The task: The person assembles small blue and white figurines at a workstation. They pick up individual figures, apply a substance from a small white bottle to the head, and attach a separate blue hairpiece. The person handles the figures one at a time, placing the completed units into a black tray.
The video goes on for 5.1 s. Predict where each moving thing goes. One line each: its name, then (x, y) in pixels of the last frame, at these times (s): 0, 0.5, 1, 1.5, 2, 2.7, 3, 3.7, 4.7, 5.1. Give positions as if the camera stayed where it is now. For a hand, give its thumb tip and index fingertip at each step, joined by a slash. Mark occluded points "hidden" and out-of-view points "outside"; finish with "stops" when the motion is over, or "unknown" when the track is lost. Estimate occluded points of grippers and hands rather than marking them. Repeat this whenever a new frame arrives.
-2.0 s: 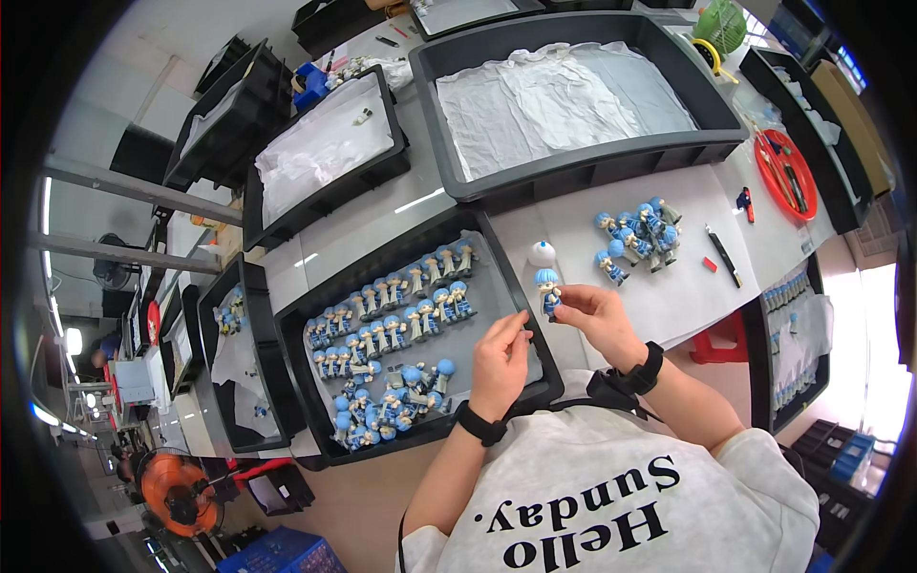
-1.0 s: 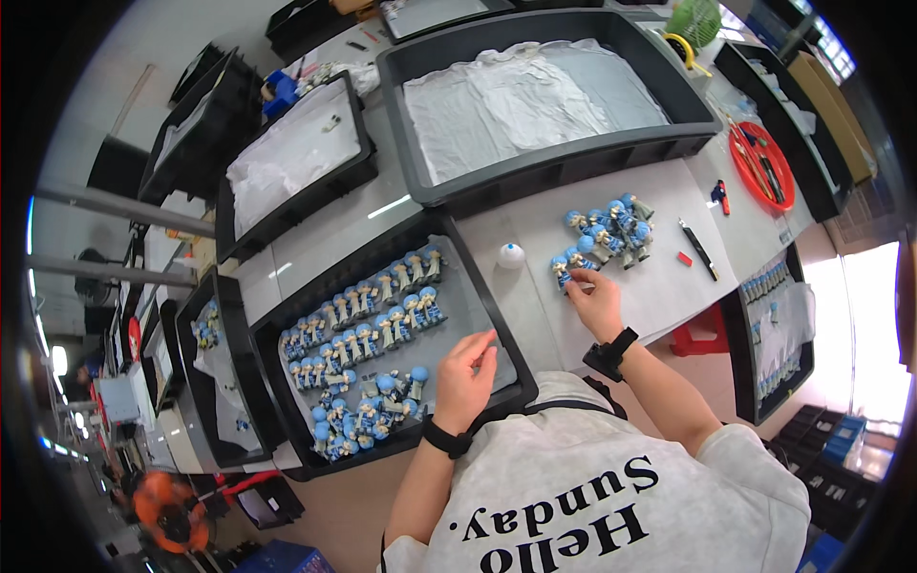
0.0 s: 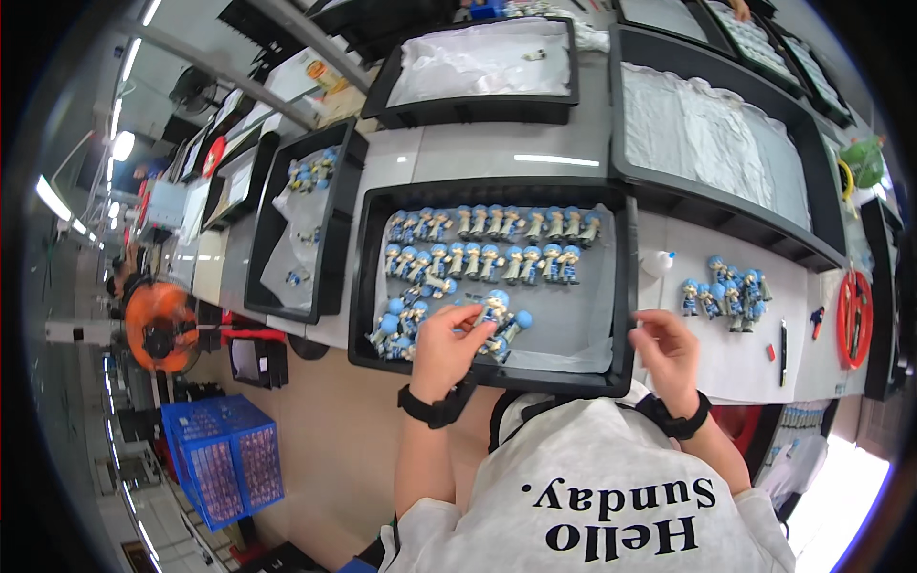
blue-haired figurine: (491, 311) (611, 303) (618, 307) (621, 310) (618, 310) (617, 315) (617, 316) (614, 315) (619, 306) (622, 301)
small white bottle with blue nozzle: (658, 264) (658, 264) (658, 264) (658, 264) (677, 270) (664, 315) (664, 315) (665, 314) (694, 307) (684, 326)
left hand: (491, 326)/(484, 309) (599, 330)/(602, 306) (604, 318)/(608, 306) (603, 316)/(607, 304) (602, 316)/(606, 304) (605, 321)/(603, 317) (606, 320)/(602, 321) (605, 322)/(600, 321) (603, 310)/(608, 299) (605, 307)/(612, 294)
right hand: (633, 338)/(634, 320) (611, 333)/(622, 282) (614, 331)/(625, 285) (648, 282)/(676, 251) (669, 283)/(673, 257) (670, 329)/(665, 306) (673, 326)/(666, 305) (683, 331)/(668, 310) (684, 320)/(695, 294) (672, 332)/(683, 315)

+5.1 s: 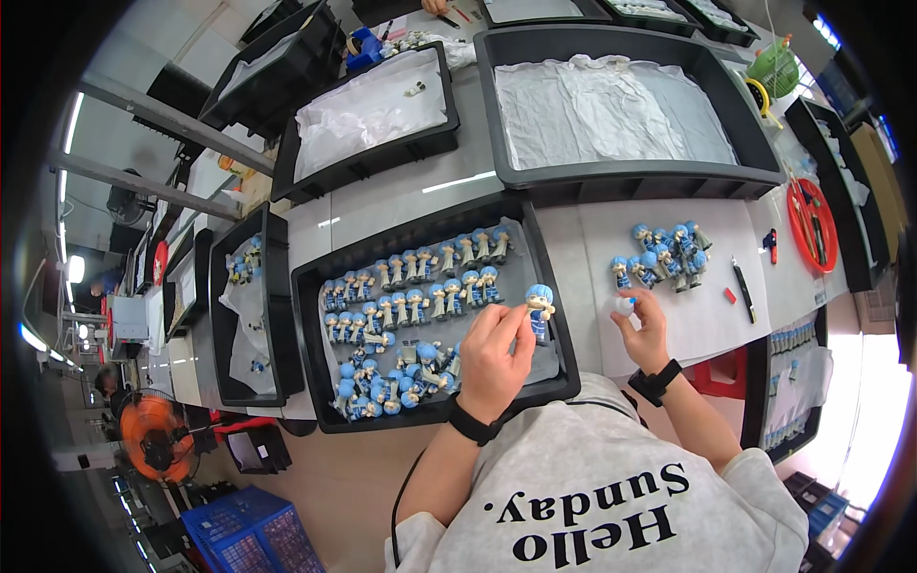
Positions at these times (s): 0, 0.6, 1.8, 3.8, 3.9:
blue-haired figurine: (539, 309) (540, 309) (542, 309) (527, 293) (522, 291)
right hand: (616, 314)/(622, 295) (618, 342)/(632, 320) (562, 321)/(548, 328) (544, 297)/(537, 302) (541, 297)/(534, 300)

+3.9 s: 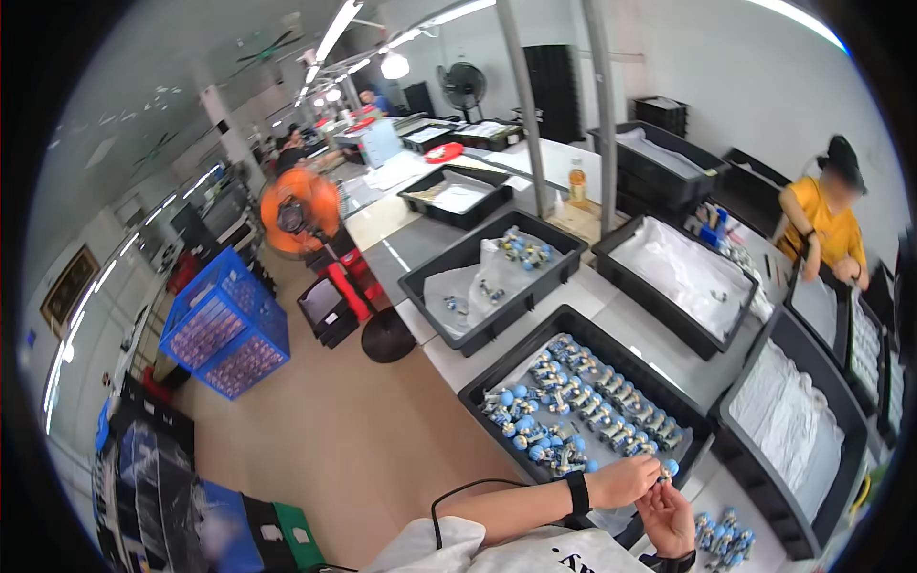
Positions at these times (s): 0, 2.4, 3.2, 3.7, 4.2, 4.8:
blue-haired figurine: (666, 473) (669, 495) (700, 507) (735, 548) hidden hidden
left hand: (646, 490)/(651, 481) (647, 503)/(666, 493) (658, 525)/(680, 516) (641, 533)/(660, 530) (540, 410)/(547, 401) (543, 400)/(544, 395)
right hand: (670, 486)/(665, 484) (669, 510)/(662, 504) (709, 517)/(702, 517) (737, 544)/(732, 548) (758, 544)/(763, 542) (739, 521)/(743, 514)

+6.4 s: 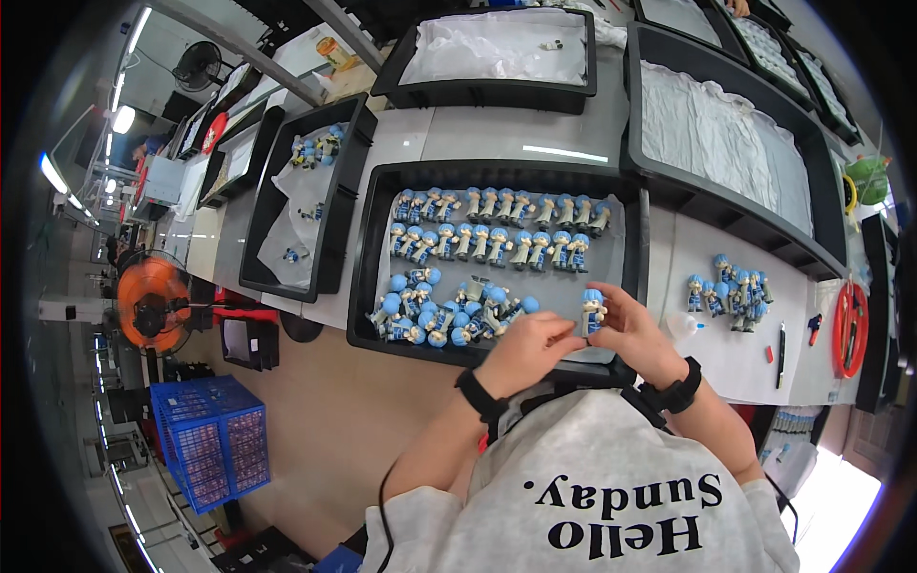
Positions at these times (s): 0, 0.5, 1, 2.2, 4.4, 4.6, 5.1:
blue-haired figurine: (593, 309) (533, 296) (536, 295) hidden hidden hidden hidden
handful of blue-haired figurines: hidden hidden (490, 294) (471, 272) (380, 367) stops
left hand: (574, 344)/(571, 327) (489, 330)/(496, 325) (480, 301)/(488, 265) (503, 287)/(482, 235) (371, 391)/(377, 328) stops
right hand: (594, 335)/(586, 286) (533, 307)/(535, 283) (515, 308)/(539, 299) (483, 233)/(487, 234) (536, 288)/(519, 282) (539, 302)/(506, 289) (525, 301)/(508, 292)

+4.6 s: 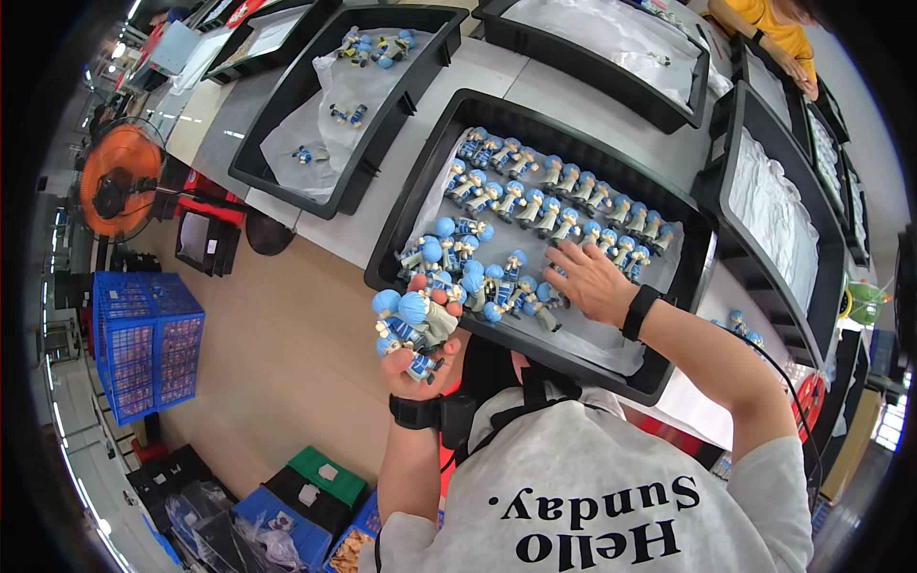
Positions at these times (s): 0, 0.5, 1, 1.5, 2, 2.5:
handful of blue-haired figurines: (415, 327) (418, 327) (420, 323) (413, 301) (399, 289) (382, 374)
pair of blue-haired figurines: hidden hidden hidden (573, 321) (588, 307) (565, 284)
left hand: (402, 357)/(416, 277) (406, 355)/(419, 278) (408, 351)/(422, 278) (397, 324)/(422, 258) (386, 313)/(413, 250) (385, 401)/(386, 329)
right hand: (579, 296)/(553, 272) (571, 291)/(556, 277) (584, 294)/(563, 287) (577, 340)/(591, 314) (577, 322)/(576, 285) (562, 303)/(566, 271)

